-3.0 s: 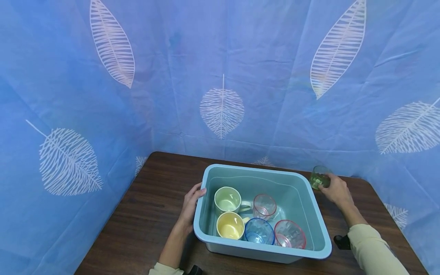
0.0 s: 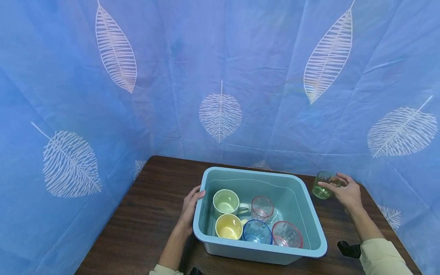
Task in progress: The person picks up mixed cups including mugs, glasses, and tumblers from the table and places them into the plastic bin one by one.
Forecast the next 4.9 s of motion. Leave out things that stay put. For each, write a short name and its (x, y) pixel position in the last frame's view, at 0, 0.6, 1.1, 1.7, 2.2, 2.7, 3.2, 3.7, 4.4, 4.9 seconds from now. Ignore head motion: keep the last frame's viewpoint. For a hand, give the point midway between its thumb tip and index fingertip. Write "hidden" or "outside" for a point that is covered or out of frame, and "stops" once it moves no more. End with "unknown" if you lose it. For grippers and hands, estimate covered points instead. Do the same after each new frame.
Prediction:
green transparent glass cup: (324, 185) (324, 181) (324, 179) (324, 179) (322, 177) (322, 176) (321, 175) (318, 174) (313, 174) (309, 175)
right hand: (336, 178) (335, 174) (334, 170) (333, 169) (333, 168) (334, 167) (333, 167) (330, 165) (326, 166) (322, 167)

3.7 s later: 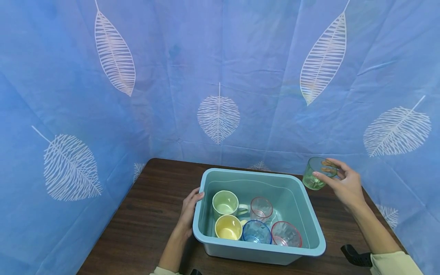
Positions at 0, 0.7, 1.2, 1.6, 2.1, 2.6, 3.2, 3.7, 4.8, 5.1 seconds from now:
green transparent glass cup: (316, 173) (310, 173) (306, 175) (303, 177) (301, 179) (296, 182) (293, 185) (290, 189) (288, 194) (287, 195)
right hand: (327, 165) (323, 165) (319, 167) (315, 170) (313, 172) (307, 175) (300, 179) (296, 183) (292, 190) (291, 190)

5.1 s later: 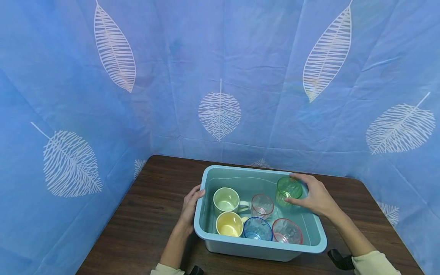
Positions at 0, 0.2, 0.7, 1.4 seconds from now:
green transparent glass cup: (288, 192) (287, 193) (286, 195) (279, 206)

